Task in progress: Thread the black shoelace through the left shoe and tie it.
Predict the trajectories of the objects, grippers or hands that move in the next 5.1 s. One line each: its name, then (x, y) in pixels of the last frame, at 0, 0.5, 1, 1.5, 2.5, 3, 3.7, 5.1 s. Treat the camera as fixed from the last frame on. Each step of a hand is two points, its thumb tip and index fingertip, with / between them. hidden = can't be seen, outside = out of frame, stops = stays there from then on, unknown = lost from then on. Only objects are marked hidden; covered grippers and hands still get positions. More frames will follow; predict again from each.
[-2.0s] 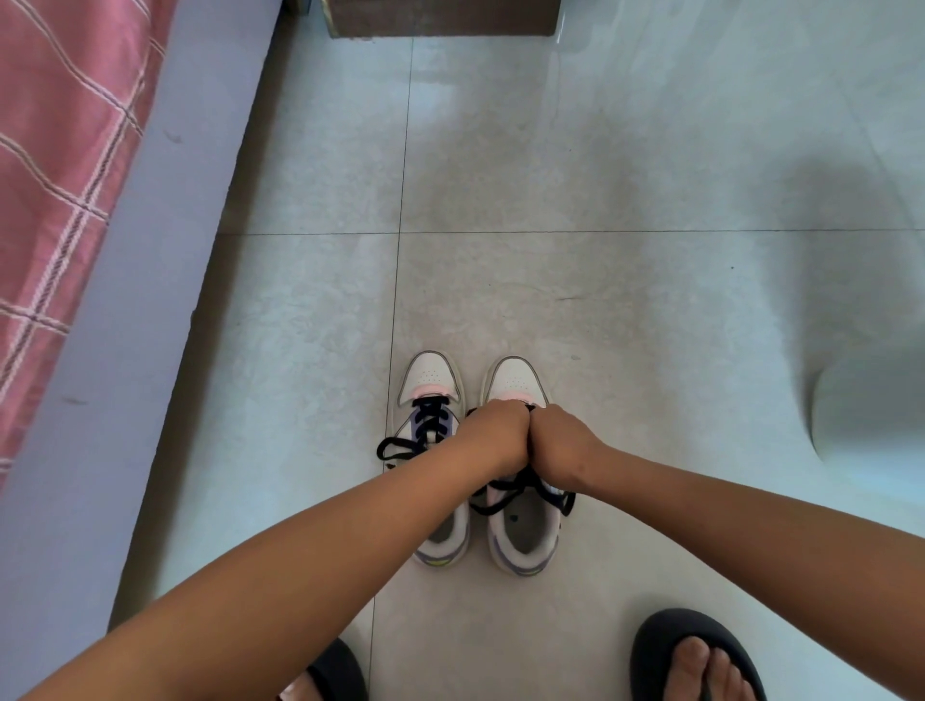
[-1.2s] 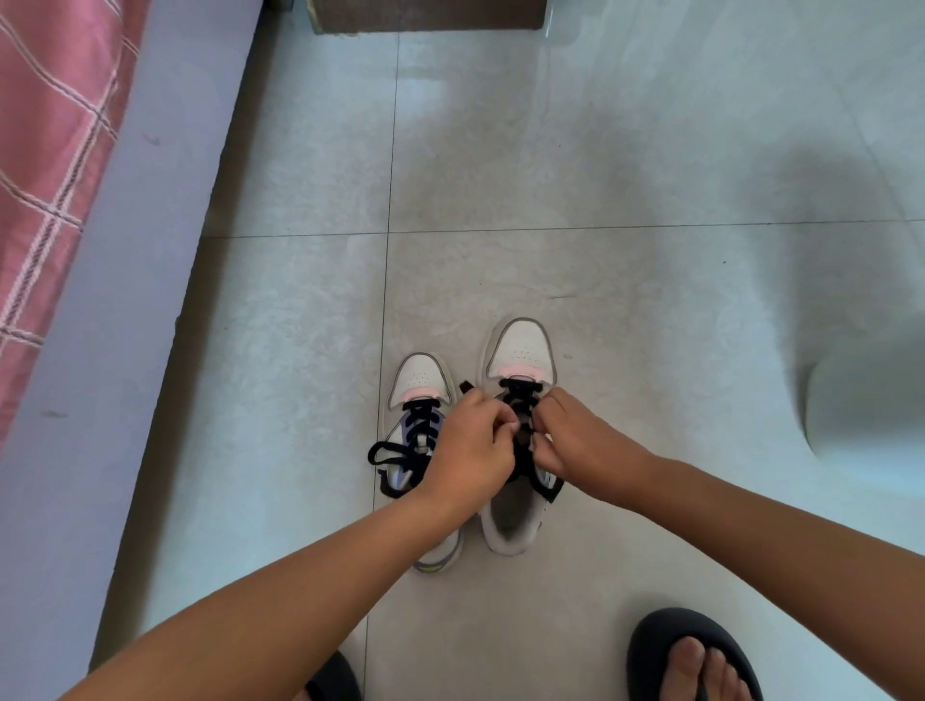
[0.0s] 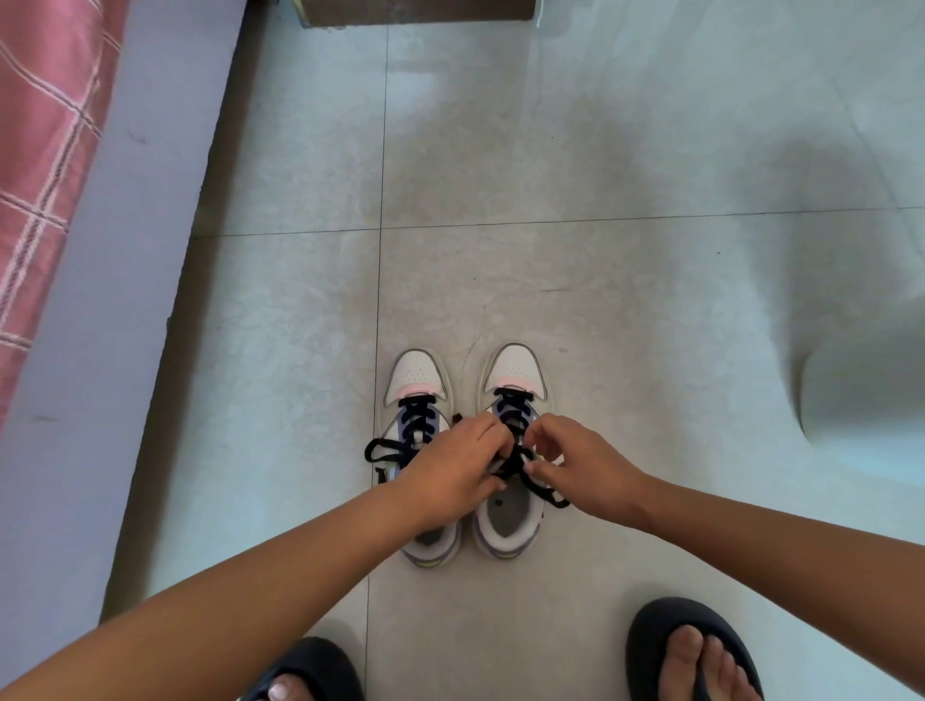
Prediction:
white sneaker with black laces: (510, 451) (509, 451) (508, 451) (506, 453) (506, 459) (504, 448) (512, 397) (516, 424)
black shoelace: (515, 452) (510, 456) (512, 458) (512, 462) (510, 467) (511, 452) (513, 421) (510, 443)
left hand: (511, 475)/(511, 451) (509, 440)/(501, 436) (513, 457)/(493, 465) (505, 450)/(495, 452) (502, 452)/(513, 448) (495, 434)/(498, 439) (489, 401)/(501, 391) (516, 429)/(536, 381)
right hand: (523, 460)/(520, 447) (517, 447)/(522, 444) (521, 440)/(534, 454) (518, 444)/(529, 457) (524, 446)/(535, 455) (508, 444)/(528, 453) (529, 405)/(536, 418) (562, 467)/(539, 441)

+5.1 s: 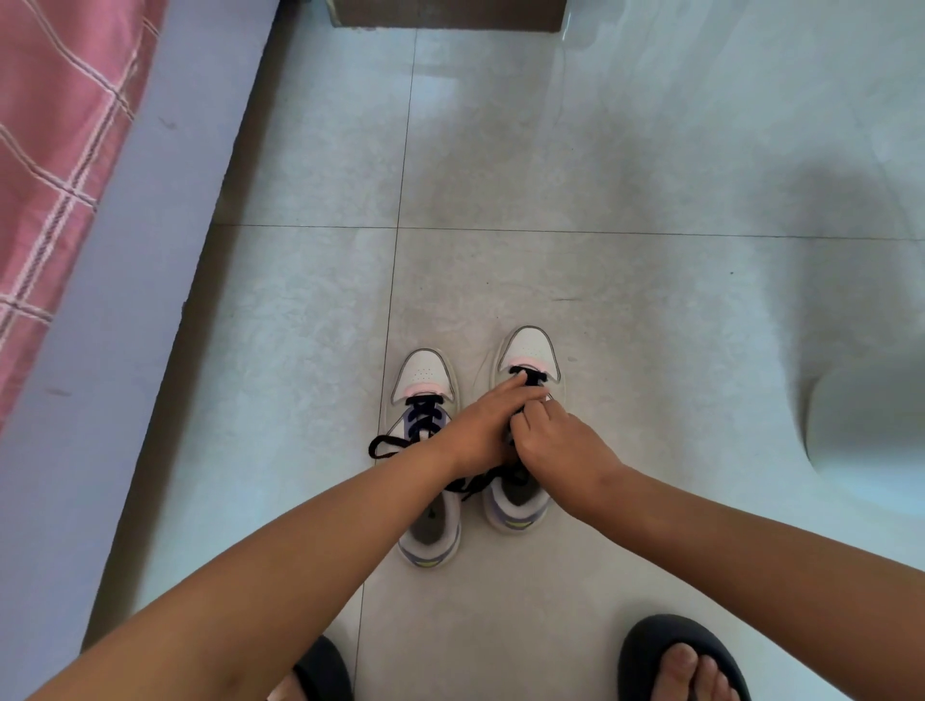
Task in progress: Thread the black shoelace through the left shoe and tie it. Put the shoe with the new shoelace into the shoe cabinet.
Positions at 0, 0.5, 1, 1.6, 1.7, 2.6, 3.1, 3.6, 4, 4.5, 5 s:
white sneaker with black laces: (522, 429) (520, 437) (521, 436) (521, 436) (522, 435) (543, 408) (514, 405) (569, 225) hidden hidden hidden
white sneaker with black laces: (426, 455) (426, 455) (426, 455) (426, 455) (426, 455) (397, 444) (443, 423) (485, 295) hidden hidden hidden
black shoelace: (515, 448) (522, 429) (525, 426) (524, 419) (512, 419) (543, 388) (515, 390) (555, 190) hidden hidden hidden
left hand: (522, 434)/(545, 387) (518, 434)/(531, 399) (513, 423)/(502, 425) (467, 420)/(457, 397) (485, 503)/(469, 466) (376, 471)/(375, 445) (442, 459)/(436, 427) (347, 266)/(351, 252) unknown
right hand: (566, 475)/(544, 448) (529, 440)/(539, 418) (542, 420)/(544, 429) (548, 401)/(542, 379) (495, 423)/(489, 394) (555, 536)/(522, 483) (466, 551)/(473, 482) (535, 321)/(526, 281) unknown

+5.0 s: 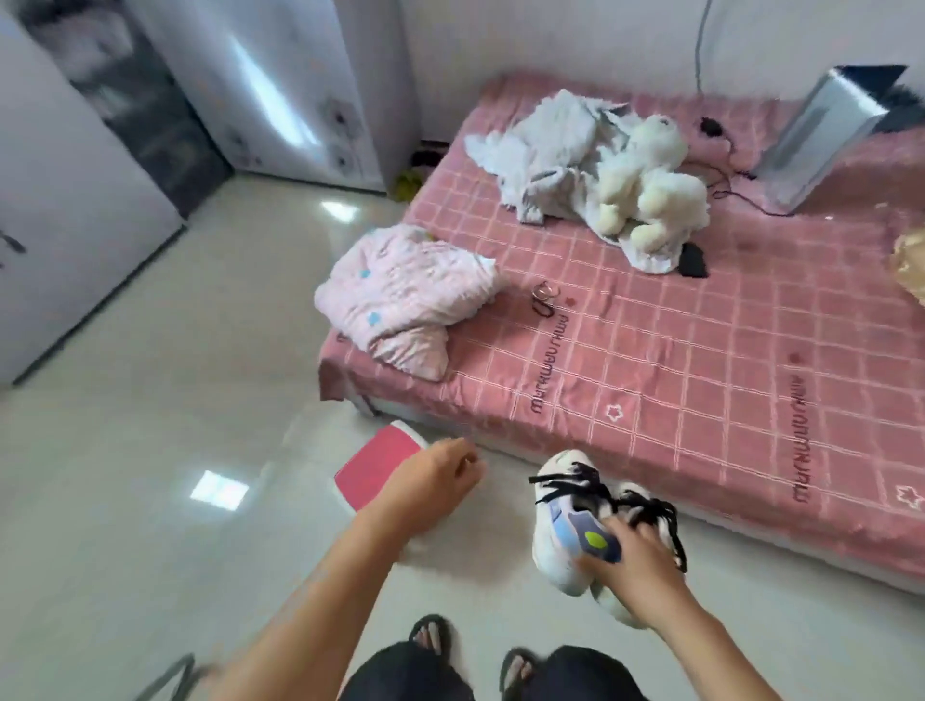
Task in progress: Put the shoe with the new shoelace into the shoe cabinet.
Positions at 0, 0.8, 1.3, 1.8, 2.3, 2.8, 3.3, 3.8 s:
white sneaker with black laces: (639, 542) (338, 481) (175, 395) (115, 309) (30, 260) (39, 189) (124, 103) (167, 61)
white sneaker with black laces: (568, 522) (286, 516) (130, 426) (75, 325) outside (13, 198) (100, 111) (149, 71)
black shoelace: (650, 513) (329, 455) (174, 374) (114, 288) (31, 246) (44, 176) (126, 94) (168, 55)
left hand: (472, 461)/(465, 469) (109, 580)/(124, 582) outside outside outside outside (72, 106)/(78, 113) (134, 69)/(140, 75)
right hand: (565, 552)/(585, 523) (291, 525)/(303, 498) (142, 433)/(164, 411) (79, 326)/(100, 315) (2, 280)/(24, 275) (21, 197)/(41, 194) (105, 112)/(118, 114) (158, 71)/(163, 72)

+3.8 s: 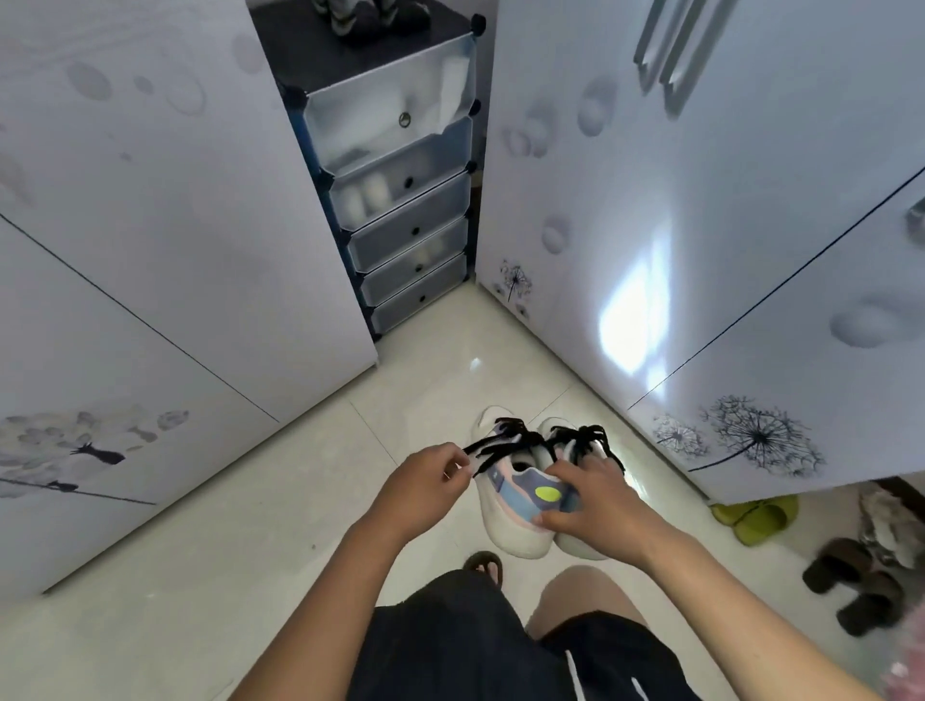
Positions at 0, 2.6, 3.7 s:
translucent shoe cabinet door: (421, 296) hidden (436, 284)

